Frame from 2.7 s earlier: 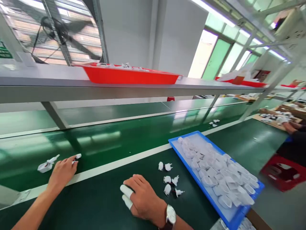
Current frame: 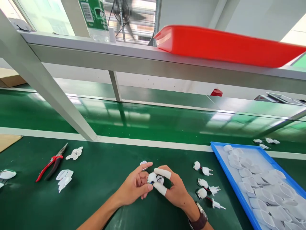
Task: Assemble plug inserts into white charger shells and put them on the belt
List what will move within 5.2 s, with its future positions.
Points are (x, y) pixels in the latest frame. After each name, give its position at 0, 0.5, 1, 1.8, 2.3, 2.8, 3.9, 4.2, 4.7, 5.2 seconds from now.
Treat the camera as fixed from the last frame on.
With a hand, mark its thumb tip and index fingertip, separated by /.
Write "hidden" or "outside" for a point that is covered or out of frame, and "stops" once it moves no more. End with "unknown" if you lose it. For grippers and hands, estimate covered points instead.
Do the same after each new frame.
white charger shell: (143, 164) (147, 170) (147, 174) (148, 176) (149, 176) (151, 173) (153, 165) (138, 127) (127, 128) (127, 128)
white plug insert with circuit board: (155, 178) (159, 172) (154, 175) (154, 176) (157, 179) (158, 174) (157, 171) (143, 128) (132, 127) (132, 127)
left hand: (153, 186)/(152, 165) (146, 173)/(150, 164) (148, 177)/(152, 167) (149, 179)/(154, 170) (150, 180)/(154, 170) (151, 181)/(151, 168) (149, 164)/(153, 156) (139, 129)/(138, 125) (149, 153)/(148, 143) (153, 162)/(154, 154)
right hand: (158, 182)/(155, 171) (163, 176)/(160, 169) (160, 181)/(155, 173) (158, 182)/(151, 175) (156, 183)/(151, 172) (158, 176)/(154, 170) (157, 177)/(157, 165) (159, 180)/(155, 170) (175, 166)/(173, 160) (220, 167)/(212, 165)

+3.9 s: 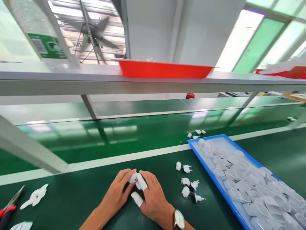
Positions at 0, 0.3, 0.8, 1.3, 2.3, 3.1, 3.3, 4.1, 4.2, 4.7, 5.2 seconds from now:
white charger shell: (133, 178) (117, 142) (105, 146) (105, 146) (105, 146) (105, 146) (105, 146) hidden hidden hidden hidden
white plug insert with circuit board: (138, 183) (123, 142) (110, 144) (110, 144) (110, 144) (110, 144) (110, 144) hidden hidden hidden hidden
white charger shell: hidden hidden hidden hidden (130, 180) (127, 181) (123, 186) (125, 183) (125, 183) (125, 183) (128, 182)
white plug insert with circuit board: (200, 132) (200, 132) (200, 132) (200, 132) (200, 132) (138, 153) (97, 201) (108, 217) (106, 217) (121, 189) (119, 178)
white plug insert with circuit board: (193, 136) (193, 136) (193, 136) (193, 136) (163, 145) (169, 165) stops
left hand: (131, 179)/(134, 169) (119, 144)/(117, 140) (131, 167)/(129, 157) (136, 176)/(137, 166) (132, 182)/(134, 173) (132, 181)/(128, 165) (134, 186)/(131, 170) (132, 192)/(136, 187) (132, 193)/(136, 189) (132, 188)/(128, 170) (133, 188)/(135, 178)
right hand: (139, 190)/(137, 177) (143, 192)/(138, 183) (157, 173)/(155, 167) (196, 161)/(190, 162) (164, 145)/(163, 142) (149, 152)/(151, 144) (138, 182)/(139, 171) (142, 191)/(138, 179) (141, 191)/(137, 180) (146, 182)/(143, 174) (146, 186)/(139, 179)

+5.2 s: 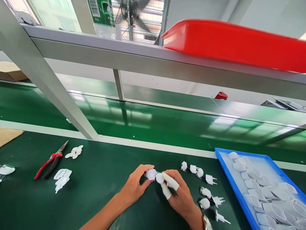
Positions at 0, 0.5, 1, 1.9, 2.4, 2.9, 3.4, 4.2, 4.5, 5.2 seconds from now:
white charger shell: (151, 174) (145, 176) (150, 179) (152, 181) (155, 189) (156, 191) (152, 180) (156, 151) (142, 134) (100, 131)
white plug insert with circuit board: (161, 178) (162, 180) (158, 186) (158, 185) (166, 198) (168, 199) (160, 182) (165, 157) (146, 132) (102, 129)
left hand: (151, 178)/(154, 169) (150, 180)/(153, 165) (147, 179)/(152, 171) (149, 181)/(153, 175) (150, 183)/(153, 175) (149, 184)/(153, 177) (149, 183)/(153, 176) (146, 149)/(149, 143) (140, 134)/(139, 127) (145, 163)/(146, 158)
right hand: (166, 183)/(162, 174) (167, 183)/(164, 173) (162, 189)/(159, 180) (160, 189)/(155, 180) (159, 189)/(154, 180) (159, 188)/(152, 184) (157, 186)/(151, 178) (163, 183)/(162, 171) (165, 184)/(157, 182) (227, 162)/(227, 164)

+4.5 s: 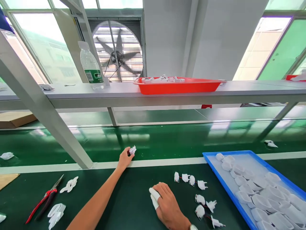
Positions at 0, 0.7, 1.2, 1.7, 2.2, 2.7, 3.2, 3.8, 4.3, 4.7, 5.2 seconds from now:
white charger shell: (131, 151) (94, 151) stops
white plug insert with circuit board: (134, 149) (96, 149) stops
white plug insert with circuit board: (181, 178) (181, 178) (181, 178) (173, 181) (147, 191) (148, 192) (151, 188) (145, 192) stops
white charger shell: hidden (220, 158) (153, 186) (144, 185) (136, 184) (136, 184) (137, 188) (141, 191) (140, 193) stops
left hand: (133, 154)/(132, 147) (139, 181)/(141, 176) (152, 189)/(155, 175) (144, 192)/(145, 179) (144, 198)/(144, 186) (141, 195)/(140, 181) (138, 190)/(140, 181) (140, 195)/(143, 183) (139, 196)/(143, 187) (140, 197)/(144, 188) (142, 198)/(143, 189)
right hand: (158, 196)/(150, 196) (212, 164)/(213, 165) (163, 194)/(154, 190) (178, 182)/(171, 174) (153, 194)/(146, 184) (151, 197)/(147, 187) (157, 191)/(153, 183) (153, 199)/(147, 188) (152, 203)/(145, 193) (152, 203)/(144, 194) (150, 202)/(143, 191)

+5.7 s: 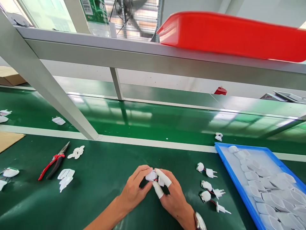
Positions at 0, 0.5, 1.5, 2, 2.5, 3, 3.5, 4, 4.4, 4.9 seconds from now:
white plug insert with circuit board: (159, 180) (157, 178) (132, 125) (126, 124) (121, 123) (121, 123) (121, 123) (121, 123) (121, 123) hidden
white charger shell: (151, 176) (150, 175) (134, 128) (124, 127) (113, 125) stops
white charger shell: hidden hidden hidden (257, 186) (185, 170) (155, 166) (153, 169) stops
white plug insert with circuit board: (219, 137) (219, 137) (219, 137) (219, 137) (219, 137) (219, 137) (166, 133) (148, 180) (162, 196) (164, 205)
left hand: (150, 179)/(153, 171) (149, 177)/(153, 170) (145, 136)/(140, 127) unknown
right hand: (158, 183)/(155, 172) (158, 182)/(153, 172) (158, 182)/(159, 177) (246, 189)/(239, 184) (189, 179)/(186, 177) (195, 158)/(190, 149) (168, 134)/(164, 130) (157, 168)/(159, 154) (165, 178)/(161, 165) (163, 187)/(158, 178)

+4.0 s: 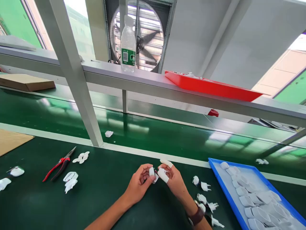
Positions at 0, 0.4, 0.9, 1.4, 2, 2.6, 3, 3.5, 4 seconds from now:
white plug insert with circuit board: (156, 172) (165, 180) (167, 182) (170, 172) (166, 171) (165, 174) (167, 176) (167, 177) (167, 180)
left hand: (153, 175)/(153, 167) (162, 184)/(162, 173) (163, 192)/(164, 170) (154, 182)/(158, 172) (155, 182)/(160, 175) (155, 184)/(160, 177) (157, 186)/(161, 177) (158, 188)/(159, 178) (157, 189)/(160, 178)
right hand: (159, 173)/(160, 163) (165, 183)/(162, 170) (164, 191)/(159, 181) (170, 183)/(168, 176) (168, 189)/(164, 178) (168, 189)/(162, 178) (165, 189)/(158, 178) stops

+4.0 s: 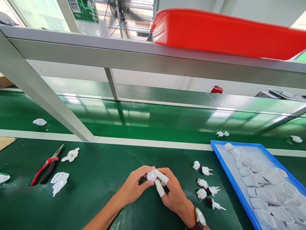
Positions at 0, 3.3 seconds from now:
white charger shell: (152, 175) (93, 125)
white plug insert with circuit board: (159, 178) (98, 124)
left hand: (153, 182)/(156, 170) (159, 171)/(159, 154)
right hand: (158, 182)/(153, 173) (170, 162)/(167, 160)

